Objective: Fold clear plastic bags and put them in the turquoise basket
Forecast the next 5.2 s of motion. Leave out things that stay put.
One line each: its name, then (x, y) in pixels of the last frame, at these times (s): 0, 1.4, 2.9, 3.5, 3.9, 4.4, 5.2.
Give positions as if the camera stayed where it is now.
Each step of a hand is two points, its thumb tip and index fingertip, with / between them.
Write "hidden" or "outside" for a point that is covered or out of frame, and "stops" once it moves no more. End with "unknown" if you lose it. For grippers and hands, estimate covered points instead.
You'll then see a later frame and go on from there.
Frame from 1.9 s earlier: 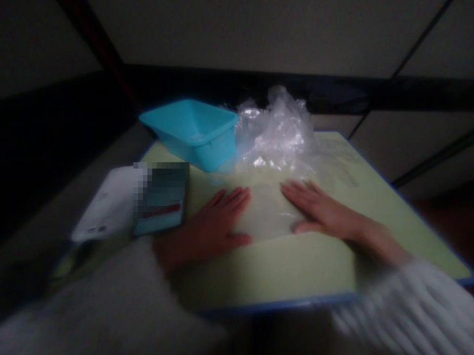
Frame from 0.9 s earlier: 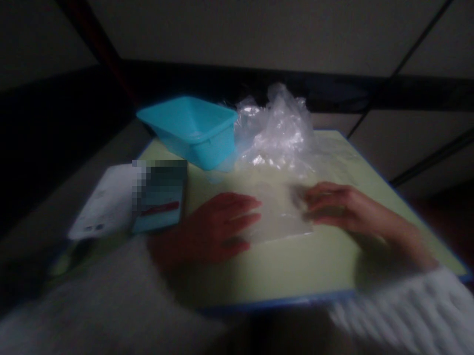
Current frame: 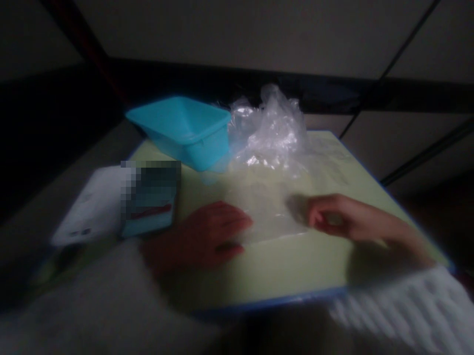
left hand: (242, 249)/(253, 224) (252, 260)/(265, 230) (251, 258)/(266, 229) (250, 263)/(262, 231) (242, 255)/(234, 246) (242, 253)/(247, 234) (239, 220)/(243, 227)
right hand: (317, 229)/(315, 233) (302, 214)/(305, 208) (305, 235)/(301, 230) (311, 239)/(310, 239) (311, 238)/(313, 247) (312, 225)/(304, 229) (306, 202)/(303, 206)

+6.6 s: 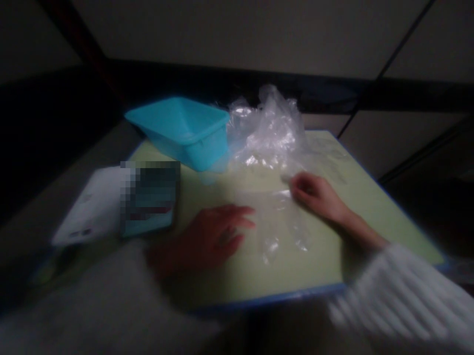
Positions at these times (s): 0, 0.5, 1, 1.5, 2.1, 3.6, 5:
clear plastic bag: (268, 222) (269, 215) (263, 210) stops
left hand: (240, 234)/(251, 220) (238, 223)/(249, 215) (233, 208)/(240, 192) (235, 212)/(242, 197) (240, 224)/(244, 199) (240, 223)/(243, 196) (261, 233)/(255, 193)
right hand: (293, 192)/(293, 191) (298, 200)/(295, 183) (298, 224)/(284, 188) (286, 219)/(278, 177) (289, 234)/(275, 180) (279, 226)/(269, 186) (266, 236)/(262, 188)

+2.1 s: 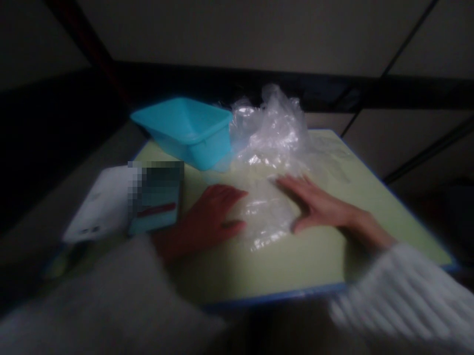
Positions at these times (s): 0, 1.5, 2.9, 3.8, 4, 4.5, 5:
left hand: (243, 222)/(247, 197) (243, 221)/(245, 194) (264, 231)/(258, 192) (237, 187)/(243, 189) (239, 189)/(244, 193) stops
right hand: (292, 233)/(278, 179) (282, 224)/(272, 184) (269, 234)/(265, 187) (303, 233)/(307, 240) (304, 234)/(310, 242) stops

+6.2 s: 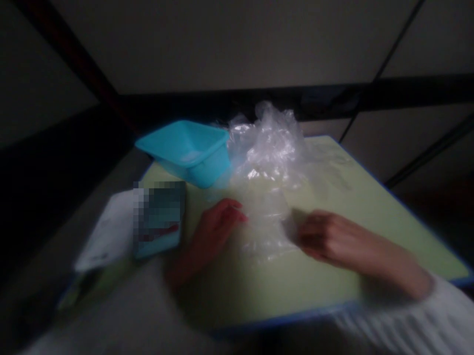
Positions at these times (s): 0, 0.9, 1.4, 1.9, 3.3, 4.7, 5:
clear plastic bag: (267, 225) (261, 225) (261, 225) (259, 224) (258, 202) (250, 216) (251, 218)
left hand: (238, 211)/(240, 210) (242, 215)/(243, 217) (238, 212)/(240, 214) (230, 212)/(235, 211) (233, 208)/(232, 200) (266, 274)/(278, 233) (268, 275)/(279, 232)
right hand: (300, 246)/(312, 254) (298, 244)/(295, 250) (293, 231)/(285, 231) (296, 229)/(285, 225) (288, 198)/(286, 189) (285, 216)/(279, 207) (284, 215)/(279, 207)

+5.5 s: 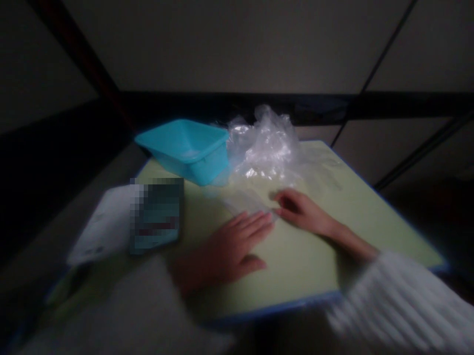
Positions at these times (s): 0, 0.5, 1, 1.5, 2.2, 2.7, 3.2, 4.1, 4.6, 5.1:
clear plastic bag: (251, 208) (251, 208) (251, 208) (251, 208) (248, 210) (251, 211) (256, 218) stops
right hand: (276, 211)/(275, 204) (276, 212)/(275, 203) (276, 213)/(275, 204) (280, 212)/(283, 215) (280, 217)/(284, 222) (281, 215)/(285, 220) (272, 257)/(248, 223) (253, 240)/(232, 215) (246, 222)/(230, 201) (263, 197)/(247, 184)

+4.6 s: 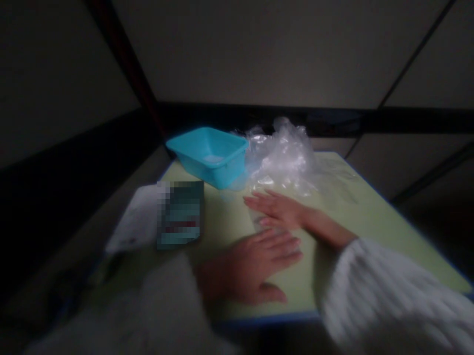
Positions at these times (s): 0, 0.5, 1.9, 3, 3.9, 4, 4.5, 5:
left hand: (289, 305)/(306, 258) (269, 248)/(272, 214) (270, 263)/(271, 267) (265, 245)/(270, 246) (260, 225)/(255, 212) (260, 224)/(253, 209) (258, 222)/(252, 207) (250, 215)/(251, 205)
right hand: (260, 227)/(245, 206) (279, 204)/(264, 190) (298, 258)/(308, 266) (295, 239)/(294, 241) (284, 212)/(288, 201) (287, 209)/(290, 200) (269, 252)/(263, 216) (268, 252)/(263, 213)

